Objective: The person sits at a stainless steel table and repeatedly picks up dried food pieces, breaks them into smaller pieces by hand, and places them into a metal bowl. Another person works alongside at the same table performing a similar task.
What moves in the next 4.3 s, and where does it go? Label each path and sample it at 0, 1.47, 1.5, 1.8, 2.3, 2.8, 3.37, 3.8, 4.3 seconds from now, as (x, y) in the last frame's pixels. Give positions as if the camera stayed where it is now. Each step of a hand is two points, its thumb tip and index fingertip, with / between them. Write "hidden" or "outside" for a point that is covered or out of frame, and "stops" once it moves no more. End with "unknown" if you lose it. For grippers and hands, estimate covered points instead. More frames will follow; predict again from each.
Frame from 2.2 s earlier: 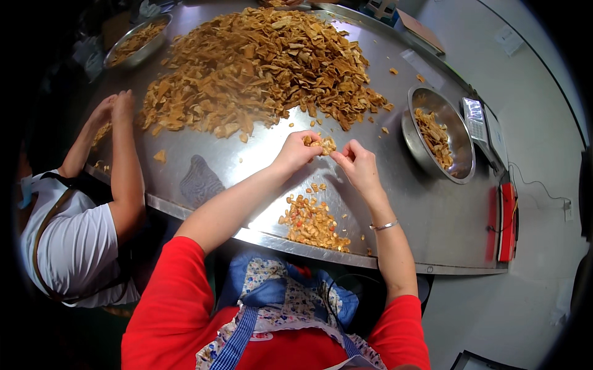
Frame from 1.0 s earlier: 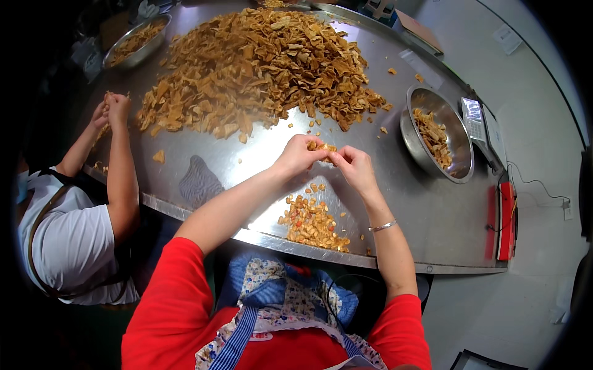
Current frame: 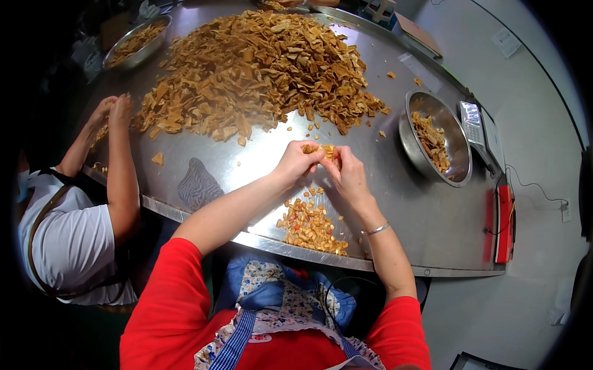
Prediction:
handful of dried food pieces: (321, 151) (309, 157) (309, 154) (303, 164) (314, 169) (326, 151) (333, 155) (309, 147) hidden
left hand: (323, 153)/(324, 157) (324, 158)/(321, 161) (325, 158)/(324, 162) (292, 192)/(289, 179) (331, 158)/(332, 163) (333, 161)/(330, 153) (337, 144)/(337, 151) (310, 137)/(312, 138) (301, 147)/(300, 142)
right hand: (323, 161)/(336, 156) (350, 148)/(341, 141) (348, 148)/(341, 140) (349, 152)/(342, 141) (338, 156)/(340, 133) (334, 153)/(331, 155) (341, 149)/(336, 149) (314, 149)/(310, 143) (328, 118)/(333, 105)

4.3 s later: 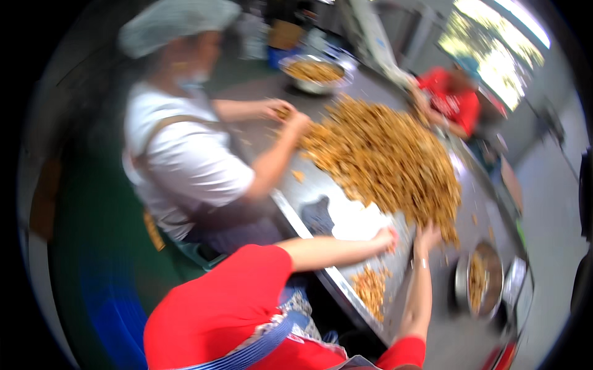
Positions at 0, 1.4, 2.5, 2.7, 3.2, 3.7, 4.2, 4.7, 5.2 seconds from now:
left hand: (396, 240)/(397, 236) (412, 248)/(412, 250) (410, 251)/(409, 253) (407, 250)/(406, 253) (408, 239)/(407, 241) (412, 246)/(412, 248) (409, 248)/(410, 247) (411, 251)/(411, 248) (412, 244)/(410, 245)
right hand: (422, 231)/(431, 224) (420, 253)/(417, 250) (412, 253)/(414, 252) (410, 255)/(413, 254) (417, 256)/(418, 254) (421, 251)/(419, 249) (412, 254)/(411, 255) (419, 251)/(415, 255) (411, 253)/(413, 248)

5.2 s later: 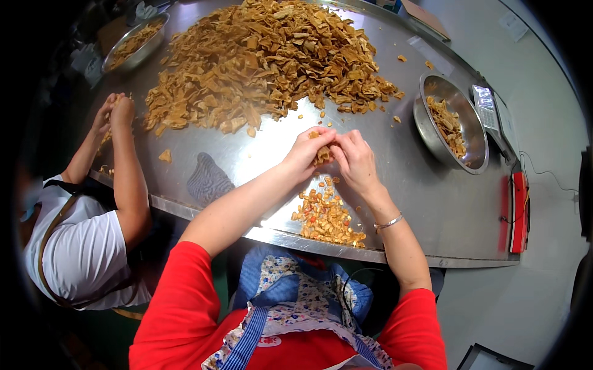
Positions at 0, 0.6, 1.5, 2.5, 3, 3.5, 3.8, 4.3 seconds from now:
handful of dried food pieces: (322, 151) (315, 148) (332, 138) (330, 151) (312, 135) (312, 144) (316, 149) (330, 143)
left hand: (332, 132)/(332, 134) (323, 133)/(321, 130) (340, 139)/(343, 143) (338, 146)/(340, 153) (312, 124)/(314, 124) (317, 130)/(318, 127) (332, 139)/(329, 132) (336, 133)/(337, 133)
right hand: (338, 145)/(337, 137) (365, 90)/(371, 88) (347, 138)/(347, 137) (344, 145)/(345, 146) (325, 175)/(324, 176) (346, 105)/(348, 105) (361, 73)/(368, 75) (348, 139)/(341, 142)

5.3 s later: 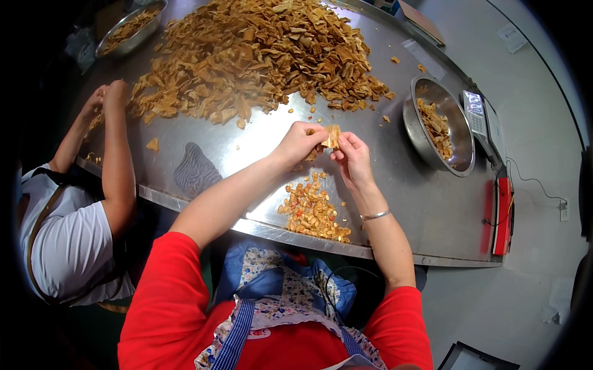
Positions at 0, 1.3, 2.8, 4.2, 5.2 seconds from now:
handful of dried food pieces: (322, 141) (451, 126) hidden hidden hidden
handful of dried food pieces: hidden hidden (317, 123) (320, 120) (313, 136)
left hand: (328, 133)/(328, 143) (322, 120)/(344, 134) (311, 121)/(317, 124) (328, 120)/(326, 120) (312, 108)/(330, 121)
right hand: (341, 136)/(337, 138) (453, 118)/(458, 114) (324, 127)/(331, 127) (329, 130)/(325, 138) (329, 118)/(336, 114)

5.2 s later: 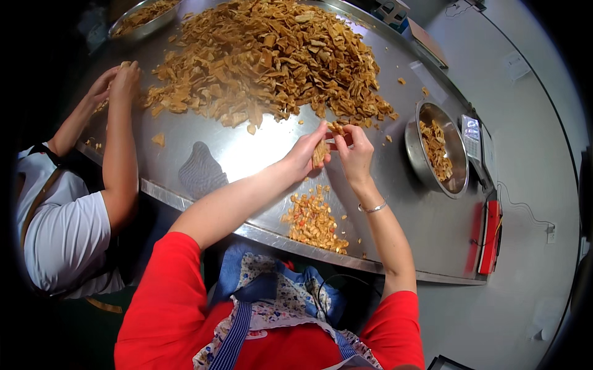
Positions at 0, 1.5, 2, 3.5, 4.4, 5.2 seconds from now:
handful of dried food pieces: (321, 150) (331, 158) (331, 160) (319, 167) (330, 159) (319, 162)
left hand: (323, 123)/(337, 137) (333, 157)/(334, 158) (340, 158)/(341, 155) (335, 155)/(337, 159) (342, 160)/(341, 161) (323, 151)/(325, 145)
right hand: (338, 134)/(344, 131) (348, 160)/(350, 162) (345, 154)/(345, 165) (355, 157)/(350, 152) (348, 161)/(345, 157) (340, 139)/(341, 136)

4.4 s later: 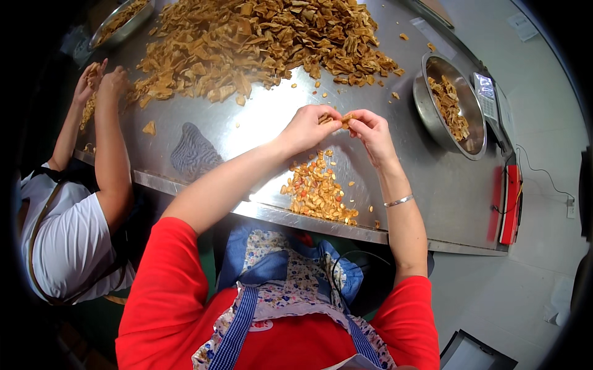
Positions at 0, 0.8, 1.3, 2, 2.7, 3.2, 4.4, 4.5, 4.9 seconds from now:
left hand: (342, 120)/(341, 121) (322, 113)/(323, 107) (335, 117)/(330, 119) (330, 113)/(333, 107) (341, 110)/(339, 108) (333, 116)/(333, 111) (339, 114)/(339, 123) stops
right hand: (349, 120)/(346, 117) (340, 99)/(341, 95) (342, 50)/(345, 50) (352, 62)/(357, 59) (350, 112)/(348, 106) (340, 47)/(349, 42) (343, 115)/(349, 105) (343, 117)/(348, 108) (346, 113)/(348, 110)

